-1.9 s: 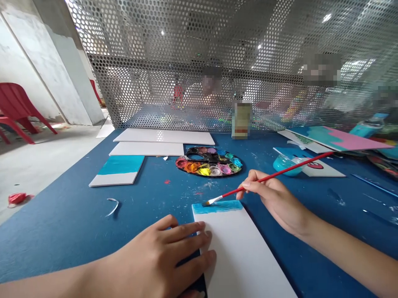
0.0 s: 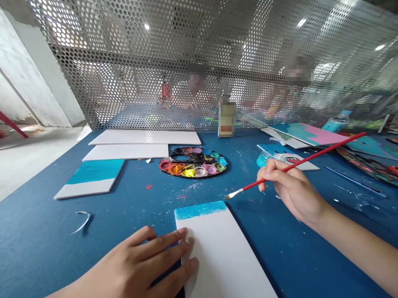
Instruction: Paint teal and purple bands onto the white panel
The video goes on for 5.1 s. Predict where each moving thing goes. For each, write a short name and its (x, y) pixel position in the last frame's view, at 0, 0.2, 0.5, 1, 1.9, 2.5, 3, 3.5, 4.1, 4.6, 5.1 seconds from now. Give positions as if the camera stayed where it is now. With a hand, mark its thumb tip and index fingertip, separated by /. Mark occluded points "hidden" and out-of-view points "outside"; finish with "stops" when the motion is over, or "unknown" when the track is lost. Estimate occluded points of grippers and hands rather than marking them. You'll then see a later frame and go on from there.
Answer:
red-handled paintbrush: (292, 166) (281, 171) (303, 163) (243, 171) (252, 174) (271, 165) (237, 173) (275, 176) (268, 174) (264, 173) (284, 168)
white panel with teal band: hidden (218, 251) (218, 251) (212, 243) (214, 241) (213, 242) (212, 240) stops
right hand: (257, 174)/(270, 184) (251, 179)/(263, 186) (262, 169)/(274, 177) (214, 175)/(224, 184) (221, 177)/(231, 188) (238, 168)/(247, 180) (208, 180)/(219, 190) (245, 178)/(255, 192) (238, 176)/(249, 188) (235, 177)/(246, 187) (249, 172)/(264, 184)

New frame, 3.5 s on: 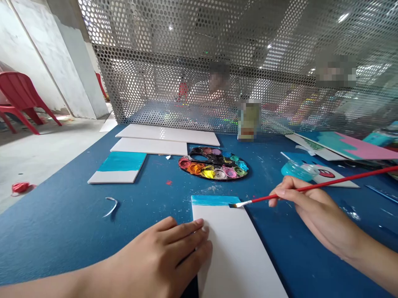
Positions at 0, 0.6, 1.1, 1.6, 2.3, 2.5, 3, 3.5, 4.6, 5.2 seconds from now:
red-handled paintbrush: (311, 187) (301, 183) (297, 182) (324, 179) (322, 179) (318, 180) (318, 187) stops
left hand: outside/(215, 248) outside/(215, 247) (213, 280)/(216, 244) (210, 280)/(214, 244) (207, 281)/(214, 245) (206, 282)/(213, 246) (212, 276)/(213, 246) (214, 280)/(215, 248) (214, 282)/(214, 248) (213, 279)/(214, 246)
right hand: (273, 184)/(282, 201) (264, 182)/(275, 195) (261, 182)/(272, 194) (278, 179)/(294, 194) (281, 176)/(291, 190) (279, 178)/(291, 192) (282, 183)/(299, 198) (286, 182)/(302, 197) (283, 181)/(300, 198) (282, 182)/(301, 198)

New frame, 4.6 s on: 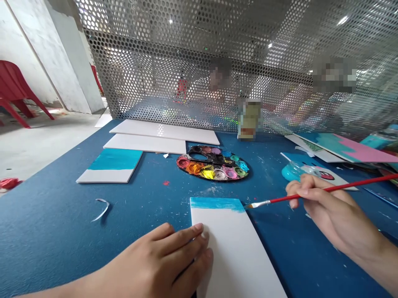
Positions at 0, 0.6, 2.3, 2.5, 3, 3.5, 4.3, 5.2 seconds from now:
red-handled paintbrush: (322, 190) (323, 190) (294, 197) (303, 199) (273, 189) (283, 185) (276, 181) (300, 195)
left hand: outside/(214, 255) (213, 294)/(213, 253) (205, 280)/(213, 262) (206, 284)/(214, 262) (210, 279)/(217, 259) (205, 278)/(214, 261) outside/(222, 262) (208, 286)/(215, 262)
right hand: (286, 183)/(303, 201) (284, 184)/(304, 201) (265, 191)/(274, 207) (281, 191)/(292, 206) (241, 191)/(245, 202) (258, 185)/(267, 198) (239, 190)/(246, 200) (277, 192)/(292, 206)

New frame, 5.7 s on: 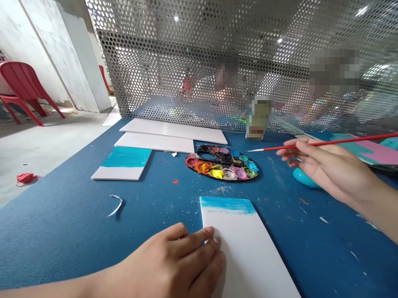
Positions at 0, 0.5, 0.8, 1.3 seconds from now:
red-handled paintbrush: (323, 143) (303, 133) (313, 140) (322, 160)
left hand: (225, 288)/(228, 261) (217, 278)/(227, 262) (219, 281)/(229, 263) (226, 285)/(229, 261)
right hand: (289, 140)/(287, 146) (254, 139)/(262, 142) (275, 144)/(285, 148) (293, 161)/(302, 165)

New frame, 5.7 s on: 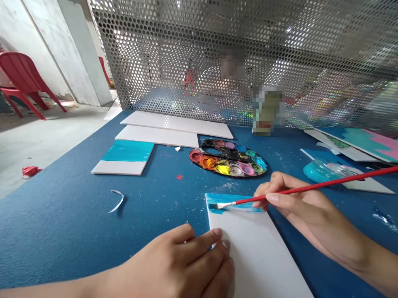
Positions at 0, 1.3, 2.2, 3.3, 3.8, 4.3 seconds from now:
red-handled paintbrush: (302, 189) (315, 197) (317, 195) (340, 192) (341, 188) (346, 186)
white panel with teal band: (254, 245) (254, 246) (255, 248) hidden hidden (259, 252)
left hand: (227, 278)/(233, 264) (223, 284)/(234, 273) (230, 283)/(233, 267) unknown
right hand: (263, 188)/(271, 204) (293, 192)/(304, 205) (280, 191)/(286, 203) (300, 188)/(317, 206) (296, 188)/(307, 201) (294, 187)/(306, 200)

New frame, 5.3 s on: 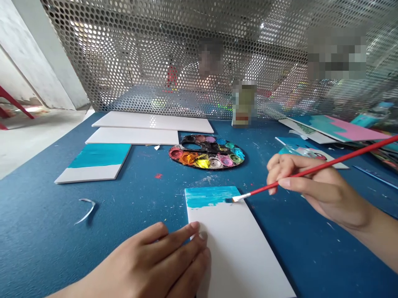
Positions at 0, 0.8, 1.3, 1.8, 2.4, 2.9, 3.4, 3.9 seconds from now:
red-handled paintbrush: (311, 171) (310, 170) (311, 172) (310, 172) (320, 167) (321, 164) (283, 175) (273, 171)
right hand: (272, 176)/(290, 187) (274, 175)/(288, 186) (275, 177)/(288, 188) (269, 178)/(284, 192) (282, 173)/(297, 187) (289, 163)/(302, 173) (242, 178)/(250, 192) (234, 177)/(247, 190)

